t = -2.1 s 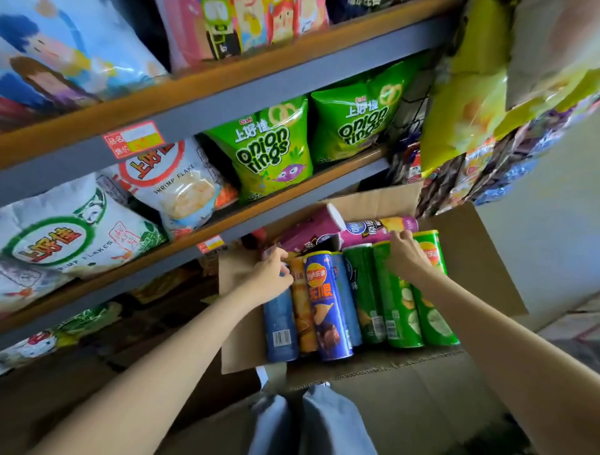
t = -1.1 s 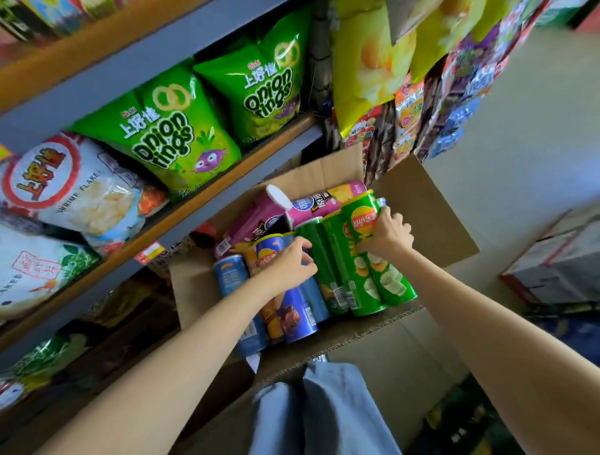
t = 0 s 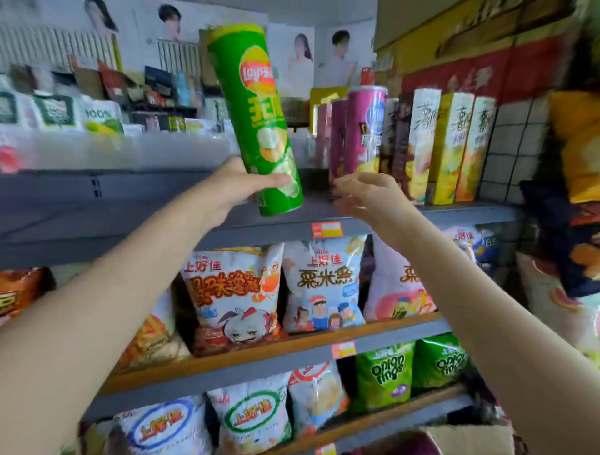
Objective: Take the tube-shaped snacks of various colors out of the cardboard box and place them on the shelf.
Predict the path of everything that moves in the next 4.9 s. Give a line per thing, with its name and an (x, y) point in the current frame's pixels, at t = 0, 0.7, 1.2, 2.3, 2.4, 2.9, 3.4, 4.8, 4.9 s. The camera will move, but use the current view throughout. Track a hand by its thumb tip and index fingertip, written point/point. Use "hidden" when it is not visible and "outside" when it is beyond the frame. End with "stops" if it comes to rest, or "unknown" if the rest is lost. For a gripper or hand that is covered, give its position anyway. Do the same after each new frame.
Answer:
green Lay's chip can: (256, 120) (301, 152) stops
green Lay's chip can: outside outside outside outside outside (483, 410) (341, 160) hidden hidden
left hand: (290, 184)/(285, 167) (315, 185)/(308, 173) (289, 174)/(285, 168) outside outside (491, 442)/(455, 416) (352, 205)/(341, 194) (430, 447)/(425, 433) outside/(426, 454)
right hand: (337, 186)/(332, 186) (333, 181)/(328, 170) (343, 187)/(333, 183) outside outside (459, 367)/(455, 377) (322, 239)/(342, 207) (502, 433)/(500, 412) outside

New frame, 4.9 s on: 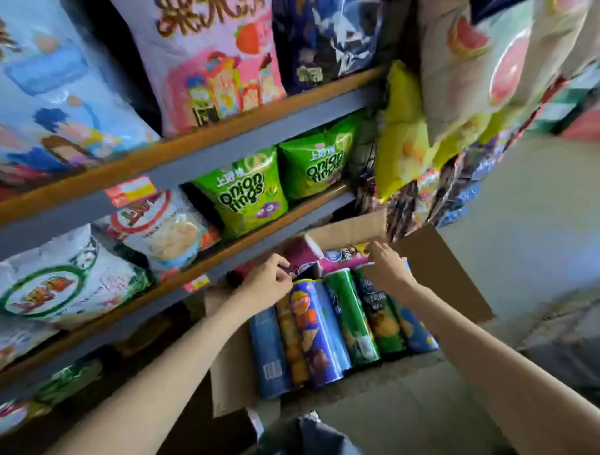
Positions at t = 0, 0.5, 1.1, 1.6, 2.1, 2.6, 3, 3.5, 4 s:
green Copico barbecue chip can: (352, 317) (350, 315) (297, 277) (218, 324) hidden hidden hidden hidden hidden
dark blue Lay's chip can: (315, 332) (315, 332) (315, 332) (292, 327) hidden hidden hidden hidden hidden
left hand: (286, 281)/(287, 268) (285, 316)/(283, 307) (308, 276)/(305, 277) (235, 331)/(224, 313) unknown
right hand: (365, 268)/(369, 252) (336, 320)/(358, 303) (297, 251)/(306, 277) (279, 335)/(301, 315) unknown

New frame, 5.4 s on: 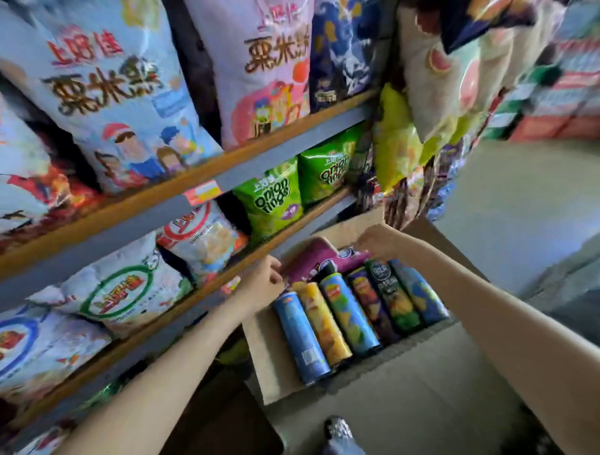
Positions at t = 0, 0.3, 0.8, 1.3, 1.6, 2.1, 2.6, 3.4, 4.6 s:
light blue Lay's lime chip can: (350, 313) (350, 313) (351, 291) (369, 283) (352, 281) (252, 214) hidden hidden hidden
blue Oishi cheese chip can: (420, 292) (420, 292) (420, 292) (415, 285) (401, 281) (310, 166) hidden hidden hidden
left hand: (279, 282)/(279, 269) (313, 305)/(301, 302) (363, 300)/(353, 296) (382, 293)/(370, 286) (365, 293)/(354, 288) (284, 234)/(257, 216) unknown
right hand: (357, 247)/(359, 247) (348, 294)/(364, 279) (346, 289)/(345, 286) (412, 288)/(435, 276) (394, 289)/(408, 293) (298, 208)/(303, 190) unknown

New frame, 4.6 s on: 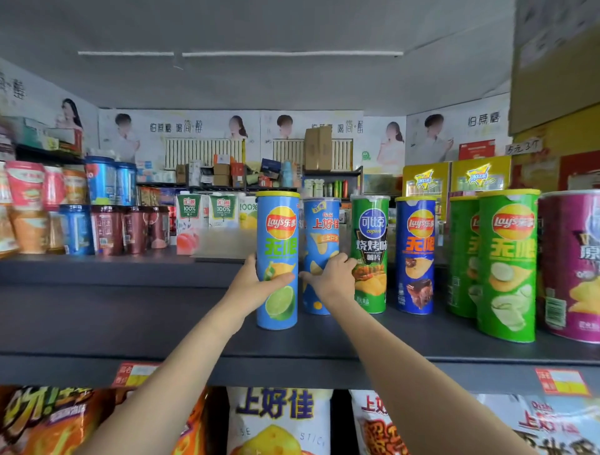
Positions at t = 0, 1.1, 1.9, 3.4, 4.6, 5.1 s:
light blue Lay's lime chip can: (277, 260) (279, 250) hidden hidden (277, 248) (277, 248)
yellow Oishi chip can: outside outside outside outside outside (333, 348)
blue Oishi cheese chip can: outside outside outside outside outside (446, 315)
left hand: (294, 274)/(278, 256) (286, 259)/(265, 236) outside outside outside (360, 355)/(335, 302)
right hand: (298, 273)/(333, 260) (356, 289)/(375, 270) outside outside unknown

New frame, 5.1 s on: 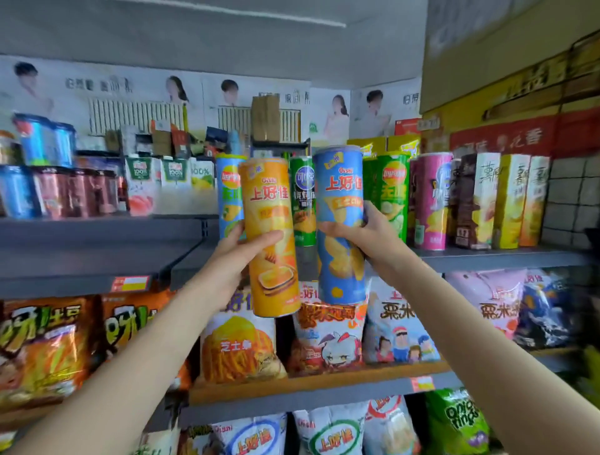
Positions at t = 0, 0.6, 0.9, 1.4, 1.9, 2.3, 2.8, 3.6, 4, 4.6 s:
yellow Oishi chip can: (270, 236) (198, 202) (177, 199) stops
blue Oishi cheese chip can: (340, 225) (274, 207) (272, 207) (276, 213) stops
pink Copico chip can: outside outside outside outside outside outside outside outside outside (325, 261)
left hand: (285, 238)/(274, 220) (212, 198)/(198, 186) (190, 194)/(176, 185) (184, 205)/(174, 195) (170, 211)/(152, 196) (317, 329)/(322, 315) outside outside outside (331, 288)/(336, 279)
right hand: (320, 231)/(334, 211) (254, 205)/(276, 196) (249, 198)/(283, 178) (200, 236)/(200, 224) (206, 234)/(196, 223) (371, 309)/(357, 305) outside outside (527, 442)/(516, 427) (342, 247)/(337, 231)

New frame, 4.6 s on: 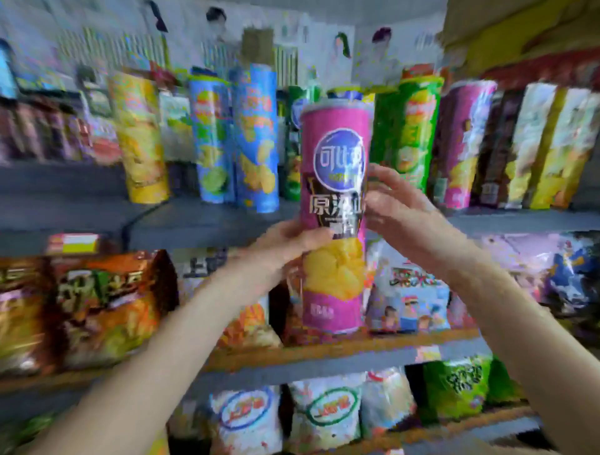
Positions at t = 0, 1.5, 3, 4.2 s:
pink Copico chip can: (334, 218) (52, 132) hidden outside
pink Copico chip can: hidden hidden outside (310, 250)
left hand: (344, 256)/(348, 242) (58, 124)/(36, 99) outside (266, 243)/(216, 216)
right hand: (363, 198)/(351, 177) (141, 169)/(151, 137) outside (326, 323)/(386, 289)

